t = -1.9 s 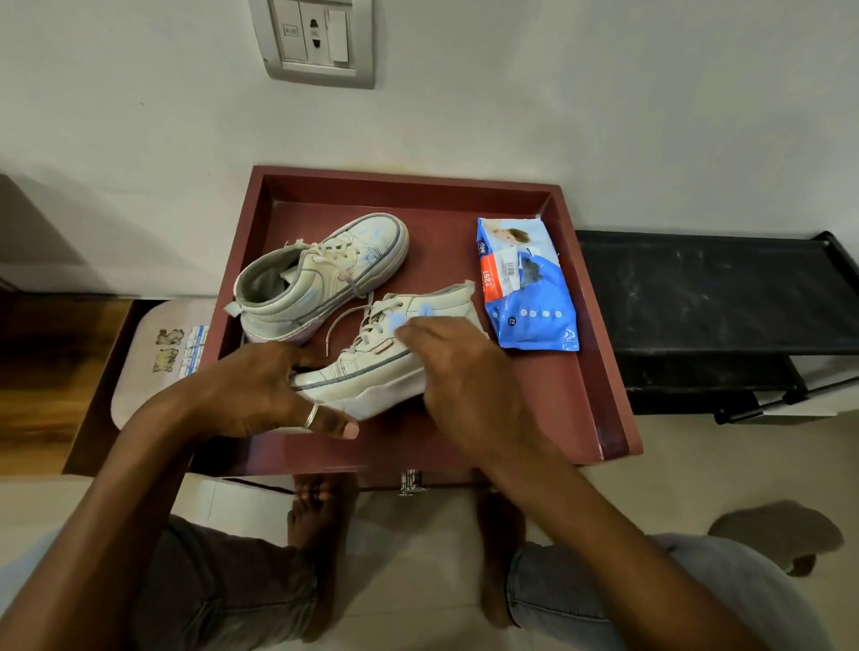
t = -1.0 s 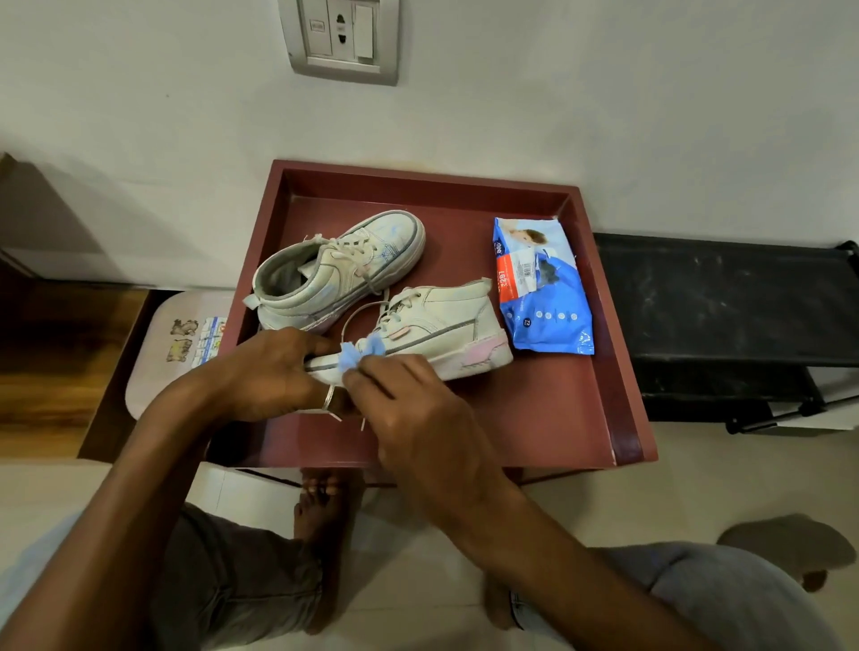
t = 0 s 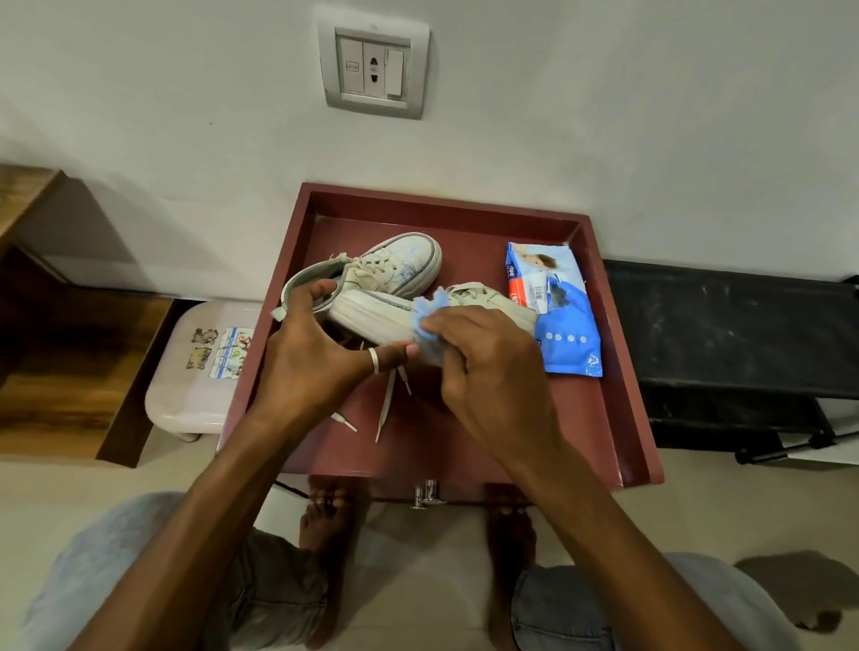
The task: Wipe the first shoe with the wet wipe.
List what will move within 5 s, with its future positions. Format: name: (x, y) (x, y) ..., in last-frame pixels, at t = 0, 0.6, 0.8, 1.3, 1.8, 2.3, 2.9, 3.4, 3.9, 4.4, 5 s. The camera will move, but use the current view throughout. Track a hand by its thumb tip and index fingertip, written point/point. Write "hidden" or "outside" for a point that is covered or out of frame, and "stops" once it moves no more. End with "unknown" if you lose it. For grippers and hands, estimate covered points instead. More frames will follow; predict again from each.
white sneaker with pink heel stripe: (423, 319) (433, 321) (474, 347) (420, 348) (410, 365) (435, 366) (418, 378) (414, 377) (421, 374) (422, 373) (431, 370)
crumpled blue wet wipe: (428, 322) (410, 319) (348, 330) (446, 347) (451, 362) (385, 383) (434, 361) (440, 357) (477, 346) (490, 348) (503, 343)
left hand: (417, 355)/(345, 277) (423, 370)/(355, 265) (413, 373)/(356, 267) (405, 392)/(355, 332) (382, 413)/(373, 392) (375, 474)/(362, 413) (405, 434)/(400, 398) (407, 415)/(396, 397) (407, 419)/(400, 399) (410, 419)/(392, 403) (419, 412)/(380, 402)
right hand: (452, 340)/(429, 319) (439, 336)/(415, 319) (368, 334)/(350, 315) (477, 372)/(448, 348) (465, 370)/(443, 361) (406, 400)/(387, 380) (466, 388)/(444, 365) (470, 376)/(452, 368) (497, 379)/(483, 355) (513, 363)/(492, 353) (513, 356)/(511, 341)

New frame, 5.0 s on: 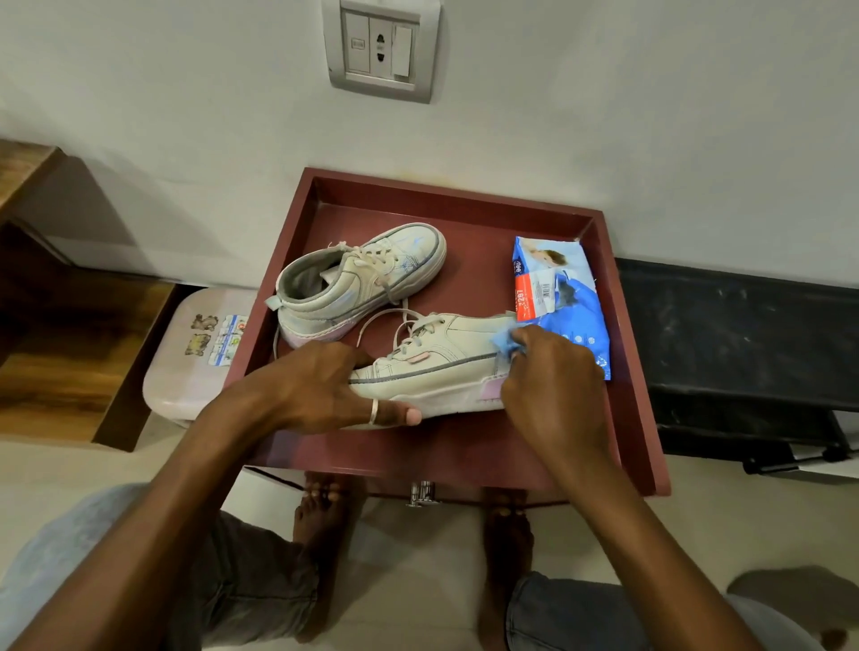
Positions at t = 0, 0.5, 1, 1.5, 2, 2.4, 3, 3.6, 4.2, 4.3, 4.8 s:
crumpled blue wet wipe: (506, 342) (517, 340) (513, 326) (511, 318) (522, 339) (521, 334) (470, 363) (390, 383) (412, 370) (444, 368) (448, 361)
left hand: (414, 412)/(376, 399) (416, 415)/(389, 394) (414, 419)/(398, 389) (416, 418)/(393, 392) (414, 417)/(395, 391) (415, 416)/(393, 389) (413, 357)/(358, 390) (398, 318)/(391, 341) (376, 337)/(378, 323) (357, 342)/(363, 316) (387, 316)/(384, 309)
right hand: (517, 356)/(515, 340) (527, 353)/(519, 350) (527, 335)/(525, 329) (527, 335)/(515, 327) (529, 339)/(526, 341) (528, 338)/(523, 339) (497, 412)/(477, 378) (405, 415)/(389, 391) (423, 391)/(411, 384) (454, 375)/(443, 381) (457, 374)/(446, 372)

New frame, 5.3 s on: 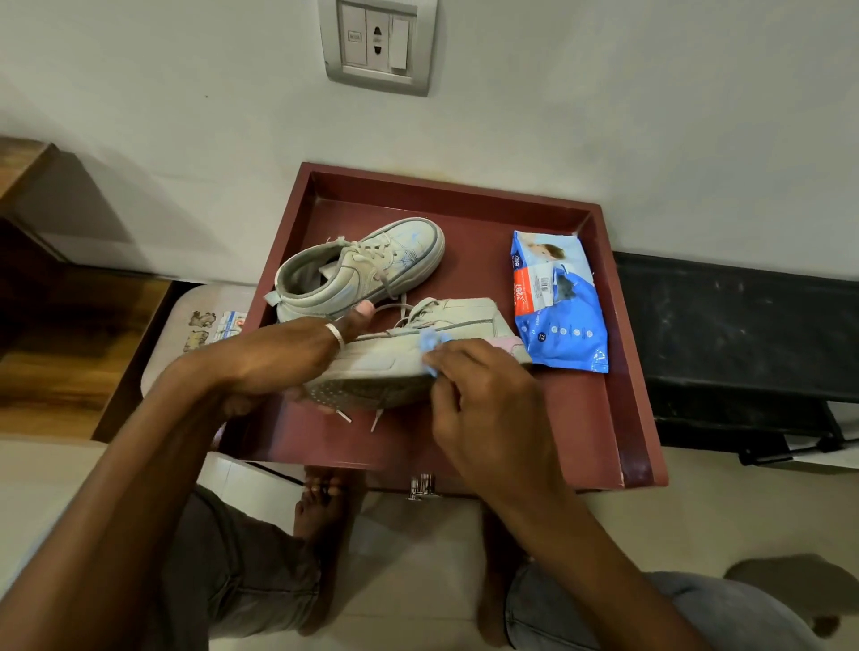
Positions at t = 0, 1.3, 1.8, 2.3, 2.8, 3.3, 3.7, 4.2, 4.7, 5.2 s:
white sneaker with pink heel stripe: (412, 353) (418, 348) (417, 353) (424, 355) (449, 358) (503, 304) (503, 304) (509, 309) (500, 305) (487, 289)
crumpled blue wet wipe: (431, 348) (423, 350) (510, 338) (508, 350) (533, 346) (577, 289) (567, 280) (583, 287) (554, 275) (525, 284)
left hand: (379, 307)/(398, 338) (347, 409)/(390, 348) (328, 423)/(375, 362) (449, 366)/(402, 340) (497, 398)/(487, 291) (510, 369)/(511, 241) (522, 361)/(522, 245) (505, 369)/(517, 250) (504, 359)/(509, 244) (497, 340)/(493, 245)
right hand: (446, 368)/(431, 356) (444, 371)/(429, 363) (509, 349)/(516, 335) (519, 359)/(516, 348) (542, 345)/(538, 339) (586, 298)/(579, 281) (564, 311)/(564, 285) (590, 298)/(591, 272) (556, 309)/(562, 275) (499, 329)/(514, 296)

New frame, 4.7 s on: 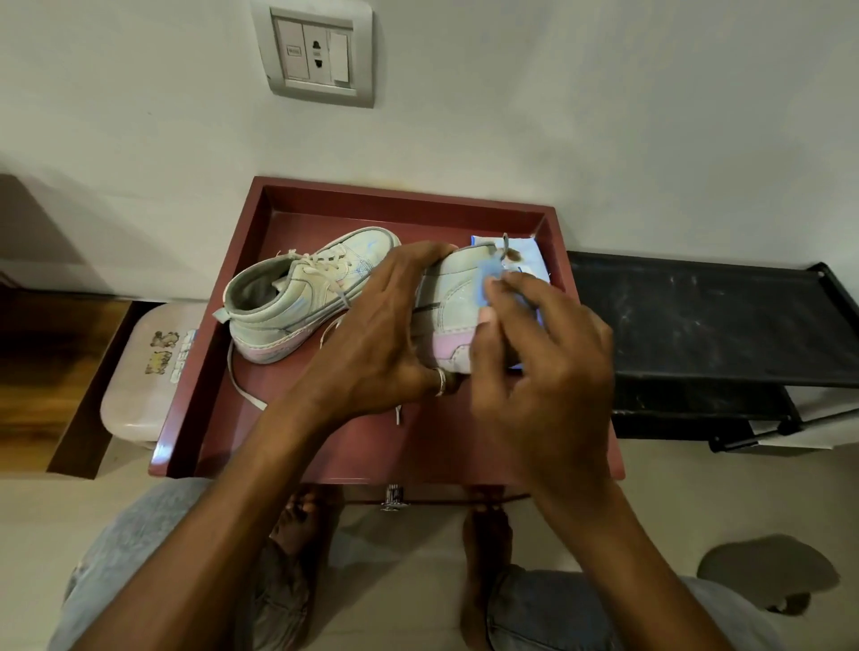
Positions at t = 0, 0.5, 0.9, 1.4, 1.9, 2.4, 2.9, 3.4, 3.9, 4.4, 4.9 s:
white sneaker with pink heel stripe: (443, 311) (431, 296) (438, 313) (429, 310) (440, 319) (432, 308) (414, 296) (428, 281) (421, 281) (402, 274) (355, 308)
crumpled blue wet wipe: (489, 281) (460, 290) (495, 281) (475, 282) (492, 282) (485, 268) (448, 279) (411, 325) (496, 288) (458, 274) (413, 313)
left hand: (450, 365)/(449, 251) (443, 346)/(434, 253) (436, 375)/(436, 256) (430, 371)/(426, 256) (428, 385)/(427, 259) (427, 377)/(420, 254) (417, 364)/(405, 245) (433, 328)/(405, 232) (427, 349)/(398, 229) (419, 342)/(385, 219) (359, 387)/(329, 251)
right hand: (492, 313)/(498, 280) (436, 337)/(451, 303) (474, 310)/(485, 287) (457, 324)/(463, 293) (516, 278)/(472, 278) (482, 299)/(461, 285) (448, 329)/(451, 287) (413, 364)/(407, 344) (509, 302)/(503, 272) (472, 329)/(464, 293) (447, 356)/(425, 305)

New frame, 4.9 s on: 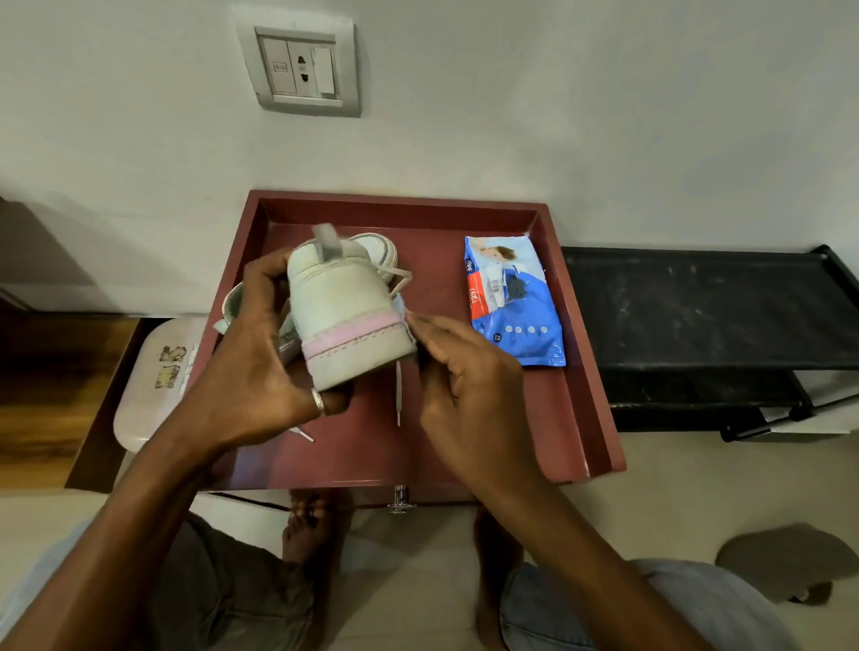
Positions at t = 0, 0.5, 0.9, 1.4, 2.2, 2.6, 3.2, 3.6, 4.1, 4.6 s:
white sneaker with pink heel stripe: (344, 311) (302, 335) (309, 348) (332, 359) (391, 392) (384, 396) (386, 401) (385, 398) (380, 384) (399, 396)
crumpled blue wet wipe: (403, 314) (353, 317) (322, 318) (352, 290) (429, 334) (426, 366) (439, 327) (423, 312) (388, 304) (377, 321)
left hand: (352, 389)/(316, 258) (317, 411)/(287, 268) (322, 423)/(301, 283) (330, 439)/(320, 290) (354, 442)/(401, 368) (331, 446)/(395, 380) (402, 346)/(378, 330) (303, 348)/(288, 317) (416, 410)/(362, 403) (386, 422)/(376, 351)
right hand: (438, 355)/(414, 306) (390, 327)/(363, 291) (376, 327)/(351, 291) (388, 312)/(372, 278) (441, 336)/(422, 325) (411, 384)/(423, 370) (435, 315)/(436, 318) (415, 301)/(415, 306) (400, 301)/(391, 305) (390, 330)/(394, 339)

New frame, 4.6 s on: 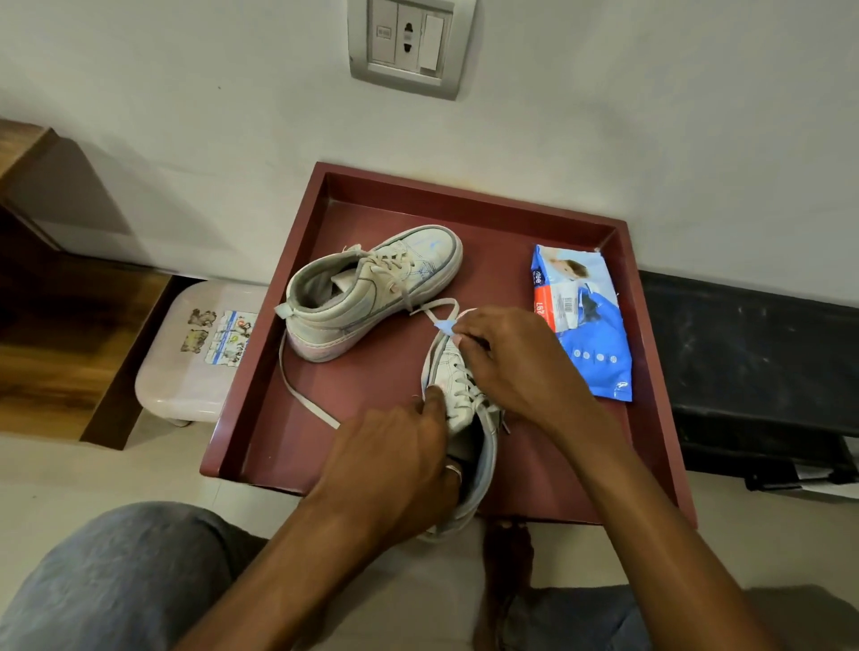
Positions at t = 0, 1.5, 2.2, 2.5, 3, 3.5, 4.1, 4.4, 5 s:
crumpled blue wet wipe: (448, 328) (438, 338) (512, 394) (513, 391) (484, 307) (422, 350) (433, 405) (435, 416) (438, 434)
left hand: (454, 443)/(448, 362) (446, 428)/(432, 422) (448, 426)/(435, 422) (448, 431)/(433, 425) (446, 432)/(435, 428) (449, 428)/(427, 432) (451, 431)/(416, 429) (460, 465)/(412, 489) (464, 454)/(418, 476)
right hand: (463, 341)/(462, 349) (471, 340)/(432, 335) (519, 393)/(517, 393) (517, 393)/(512, 398) (496, 303)/(481, 290) (429, 340)/(398, 347) (446, 393)/(409, 401) (451, 400)/(415, 410) (456, 420)/(421, 434)

